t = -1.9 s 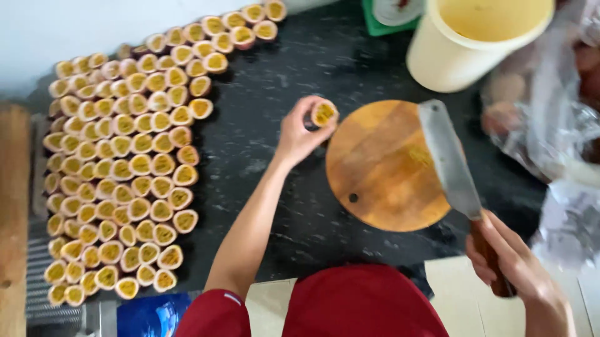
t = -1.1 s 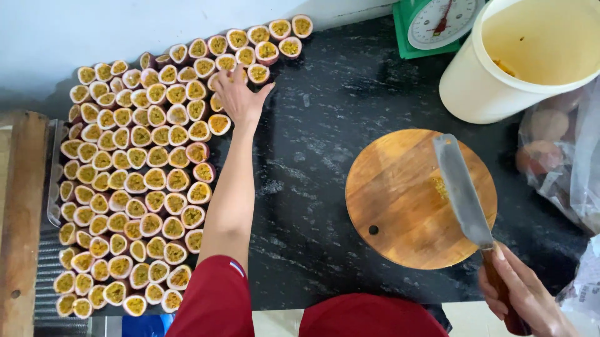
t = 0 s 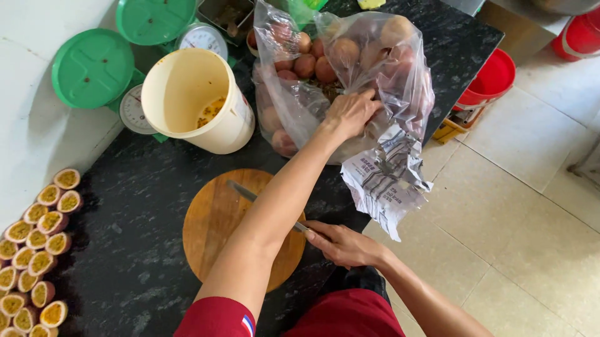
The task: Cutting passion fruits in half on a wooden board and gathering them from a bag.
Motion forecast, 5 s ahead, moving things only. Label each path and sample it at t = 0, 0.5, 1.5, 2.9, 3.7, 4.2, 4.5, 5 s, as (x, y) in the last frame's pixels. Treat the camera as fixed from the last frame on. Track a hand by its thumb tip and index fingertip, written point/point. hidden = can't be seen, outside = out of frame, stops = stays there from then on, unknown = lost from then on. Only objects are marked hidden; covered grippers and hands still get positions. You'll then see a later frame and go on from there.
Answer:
large knife with wooden handle: (292, 223) (274, 227) (227, 255) (244, 275) (237, 258) (249, 243) (248, 236) (258, 234)
clear plastic bag of passion fruits: (342, 84) (332, 100) stops
purple passion fruit: hidden (297, 121) (227, 249) (224, 246) (203, 267) (118, 295) (62, 290) (56, 280)
left hand: (367, 114)/(376, 108) (280, 124)/(289, 110) (207, 244)/(214, 249) (206, 244)/(207, 246) (217, 273)/(191, 259) (134, 293)/(106, 293) (80, 285)/(49, 294) (178, 262)/(154, 248)
right hand: (309, 235)/(303, 225) (297, 244)/(291, 234) (258, 286)/(260, 264) (265, 298)/(266, 280) (266, 288)/(272, 265) (269, 272)/(275, 259) (269, 262)/(282, 260) (279, 264)/(284, 247)

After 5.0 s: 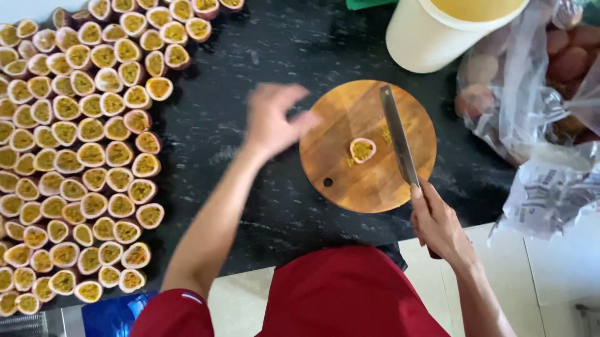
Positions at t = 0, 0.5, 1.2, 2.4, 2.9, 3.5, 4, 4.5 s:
large knife with wooden handle: (403, 153) (409, 167) (375, 183) (406, 174) (404, 168) (401, 132) (426, 170) (406, 166)
clear plastic bag of passion fruits: (539, 89) (539, 89) (539, 89) (539, 89) (539, 89) outside (599, 87) outside
passion fruit half: (362, 150) (365, 132) (334, 92) (209, 56) (210, 51) stops
orange-red passion fruit: hidden hidden hidden hidden hidden hidden (573, 106) (529, 71)
left hand: (311, 123)/(300, 94) (363, 156)/(371, 117) (340, 113)/(333, 84) (219, 66)/(193, 36) (449, 87)/(464, 61) (572, 121)/(583, 112) (566, 120)/(561, 91) (536, 53)/(531, 66)
right hand: (414, 190)/(411, 180) (422, 202)/(419, 194) (407, 215)/(397, 204) (429, 206)/(420, 202) (422, 192)/(414, 181) (434, 190)/(419, 182) (442, 186)/(426, 174) (425, 194)/(415, 182)

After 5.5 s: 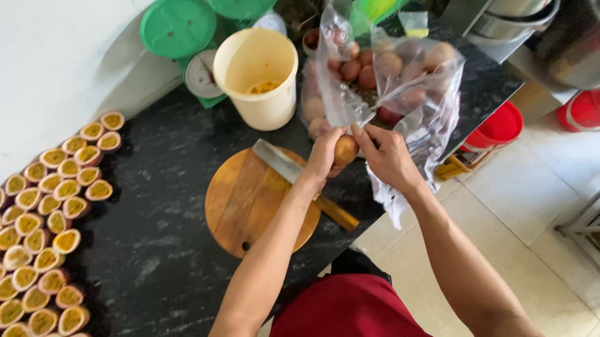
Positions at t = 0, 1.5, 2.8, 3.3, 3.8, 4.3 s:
clear plastic bag of passion fruits: (384, 89) (387, 84) (380, 80) (374, 81) (372, 67) (381, 57)
orange-red passion fruit: (345, 149) (327, 110) (293, 109) (234, 161) (218, 155) (202, 150)
dark purple whole passion fruit: hidden hidden (278, 79) (223, 137) (216, 121) (220, 116)
left hand: (340, 124)/(347, 148) (332, 80)/(333, 88) (262, 75)/(280, 66) (211, 124)/(218, 130) (235, 124)/(208, 117) (320, 89)/(316, 106)
right hand: (356, 130)/(363, 143) (331, 88)/(336, 86) (334, 80)/(333, 80) (299, 86)/(310, 83) (344, 87)/(342, 71) (379, 49)/(374, 46)

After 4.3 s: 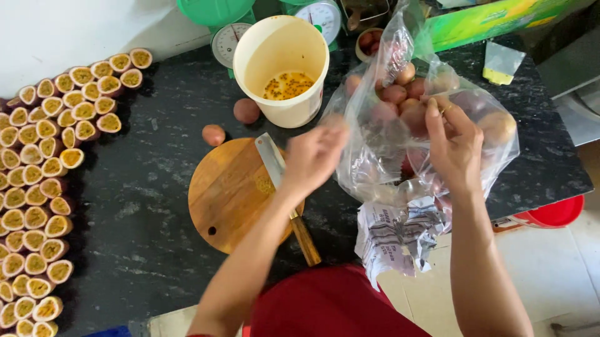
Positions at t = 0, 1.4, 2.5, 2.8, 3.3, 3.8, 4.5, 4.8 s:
large knife with wooden handle: (279, 176) (279, 176) (225, 207) (214, 206) (225, 223) (229, 220) (228, 217) (224, 220)
clear plastic bag of passion fruits: (422, 126) (390, 138) (218, 233) stops
reddish-purple passion fruit: hidden (213, 193) (217, 205) (216, 204) (208, 205) (216, 201) (205, 199) (188, 210)
left hand: (343, 128)/(337, 139) (193, 177)/(216, 180) (219, 190)/(220, 186) (218, 189)/(224, 192) (215, 191)/(217, 191) (219, 188)/(226, 190) (199, 186)/(201, 183) (208, 212)/(195, 186)
right hand: (429, 109)/(427, 100) (417, 108)/(424, 101) (239, 245)/(245, 231) (227, 247)/(235, 233) (238, 264)/(245, 248) (242, 260)/(248, 246) (242, 252)/(248, 238) (238, 254)/(248, 241)

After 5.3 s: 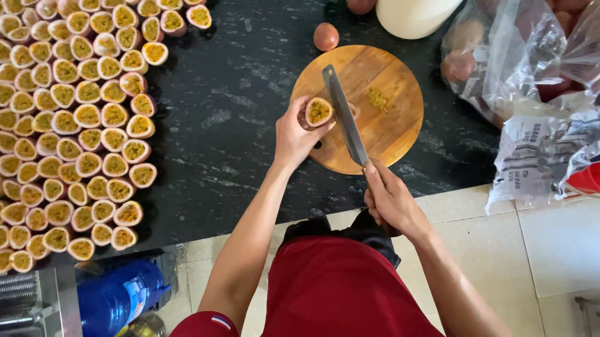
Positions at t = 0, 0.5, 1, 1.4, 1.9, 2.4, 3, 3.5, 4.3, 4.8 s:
large knife with wooden handle: (350, 129) (371, 121) (373, 135) (396, 124) (390, 139) (393, 134) (410, 136) (399, 141) (383, 121) (349, 112)
orange-red passion fruit: (325, 36) (325, 36) (325, 36) (325, 36) (325, 36) (325, 36) (325, 36) (330, 45) (339, 121) (338, 115)
reddish-purple passion fruit: (318, 112) (302, 107) (160, 83) (161, 76) stops
passion fruit half: (352, 110) (352, 110) (352, 110) (352, 110) (350, 84) (227, 93) (189, 110) (183, 113) stops
left hand: (333, 125)/(313, 99) (316, 116)/(293, 94) (182, 89)/(148, 78) (288, 100)/(270, 77) (357, 93)/(339, 59) (234, 93)/(205, 76) (205, 104)/(177, 87) (335, 56)/(332, 24) (335, 107)/(331, 111) (335, 100)/(329, 109)
right hand: (367, 168)/(359, 169) (384, 166)/(373, 165) (386, 171)/(378, 175) (408, 163)/(398, 169) (410, 177)/(401, 173) (404, 167)/(393, 175) (430, 167)/(418, 175) (419, 175)/(408, 169) (394, 162)/(392, 153) (364, 157)/(363, 146)

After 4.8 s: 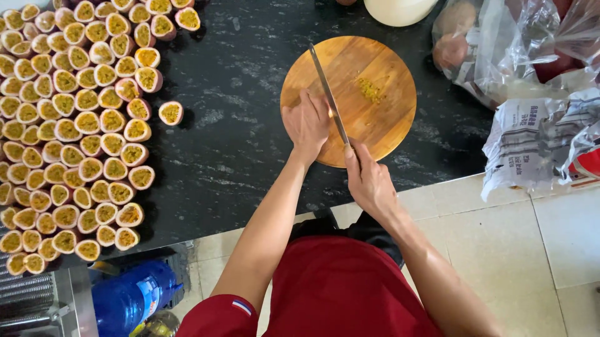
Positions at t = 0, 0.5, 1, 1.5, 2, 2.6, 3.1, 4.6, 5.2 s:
large knife with wooden handle: (333, 106) (328, 110) (321, 104) (328, 131) (331, 125) (344, 132) (371, 124) (389, 152) (392, 108)
orange-red passion fruit: (323, 110) (322, 108) (321, 110) (307, 109) (290, 121) (171, 68) (170, 57) stops
passion fruit half: hidden hidden hidden (334, 110) (334, 110) (334, 110) (334, 110) (190, 89) (178, 83)
left hand: (321, 95)/(316, 105) (317, 95)/(317, 108) (314, 97)/(309, 103) (297, 96)/(294, 102) (301, 131)/(288, 102) (189, 74)/(164, 64) (230, 63)/(202, 45) (204, 93)/(179, 75) (290, 139)/(281, 142)
right hand: (349, 151)/(350, 140) (347, 158)/(349, 148) (341, 150)/(342, 146) (346, 165)/(348, 156) (350, 165)/(352, 155) (358, 168)/(361, 159) (385, 162)/(385, 156) (410, 177)/(406, 194) (411, 148)/(400, 145)

